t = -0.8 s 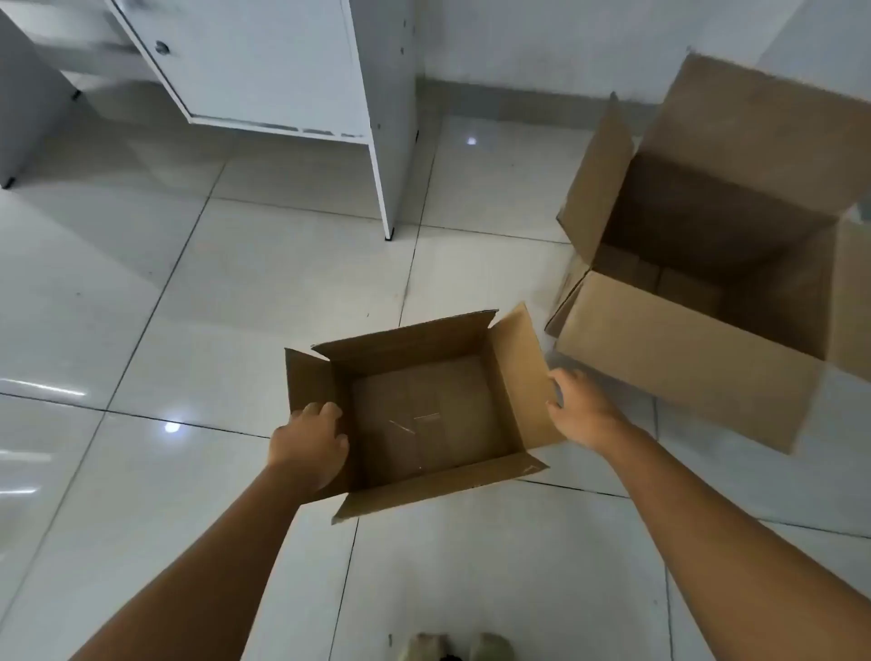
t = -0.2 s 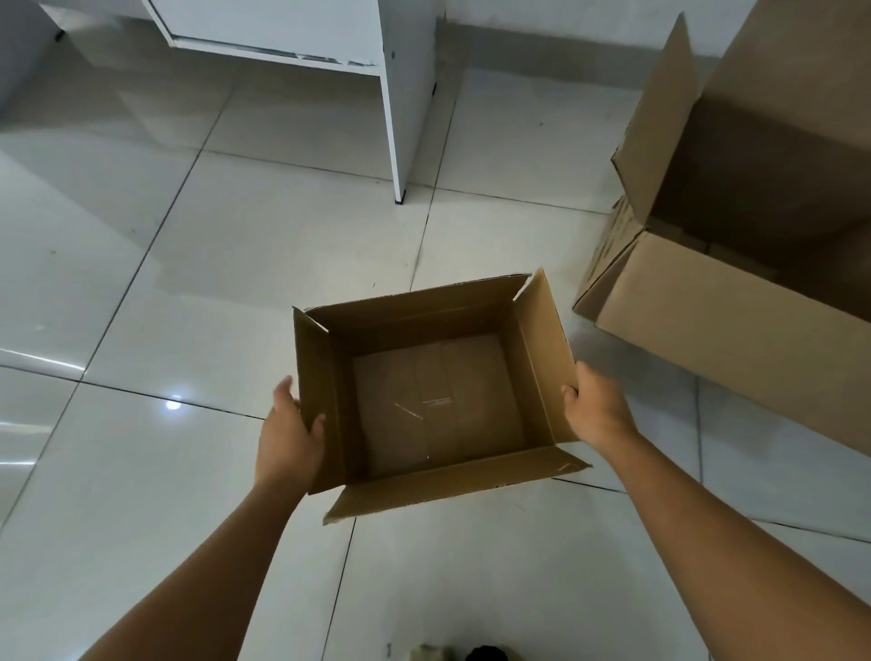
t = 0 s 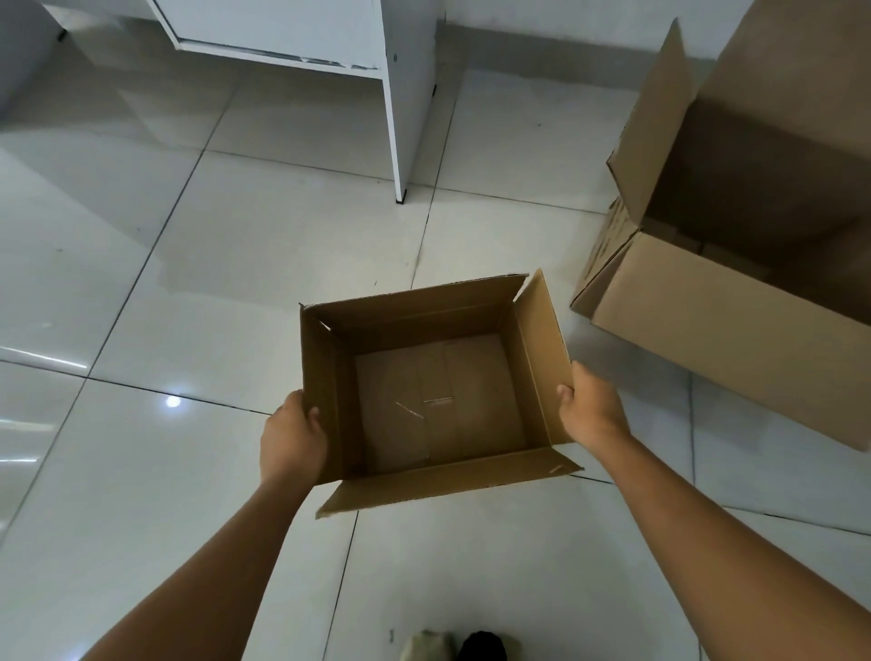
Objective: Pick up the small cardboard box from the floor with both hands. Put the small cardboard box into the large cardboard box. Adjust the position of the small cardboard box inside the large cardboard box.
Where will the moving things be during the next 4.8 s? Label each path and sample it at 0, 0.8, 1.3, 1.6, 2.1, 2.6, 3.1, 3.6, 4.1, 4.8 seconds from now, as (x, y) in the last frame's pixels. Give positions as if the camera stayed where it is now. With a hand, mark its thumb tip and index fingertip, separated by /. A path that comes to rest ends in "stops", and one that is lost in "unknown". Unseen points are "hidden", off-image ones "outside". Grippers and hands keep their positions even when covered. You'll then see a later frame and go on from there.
small cardboard box: (437, 395) (691, 202) outside outside outside (819, 198) (789, 224) (790, 226) (761, 195) (665, 101)
large cardboard box: (751, 229) (751, 229) (751, 229) (751, 229) (751, 229) (751, 229) (751, 229) (751, 229) (752, 200) (654, 123)
left hand: (307, 409)/(302, 400) (321, 47)/(313, 80) outside outside (832, 24)/(790, 36) (716, 149)/(699, 145) (681, 184)/(673, 167) (672, 210)/(665, 187) (631, 178)/(615, 126) (559, 111)/(537, 89)
right hand: (564, 384)/(569, 374) outside outside outside outside outside outside outside outside (765, 155)/(781, 131)

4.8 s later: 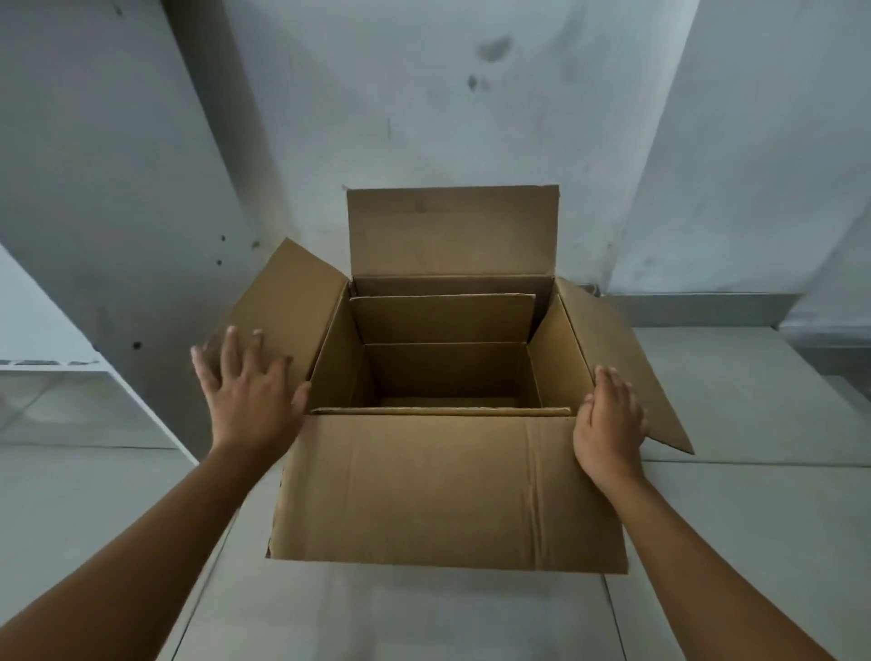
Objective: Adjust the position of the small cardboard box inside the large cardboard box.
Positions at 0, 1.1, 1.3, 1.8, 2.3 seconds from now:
small cardboard box: (446, 354) (338, 308) (338, 309) (301, 294) (296, 293)
large cardboard box: (452, 375) (330, 329) (331, 330) (296, 312) (284, 314)
left hand: (309, 386)/(285, 363) (231, 369)/(207, 341) (232, 371)/(205, 345) (200, 352)/(175, 334) (217, 349)/(188, 326)
right hand: (589, 398)/(599, 367) (450, 334)/(466, 313) (447, 333)/(465, 312) (396, 312)/(414, 296) (374, 331)/(405, 296)

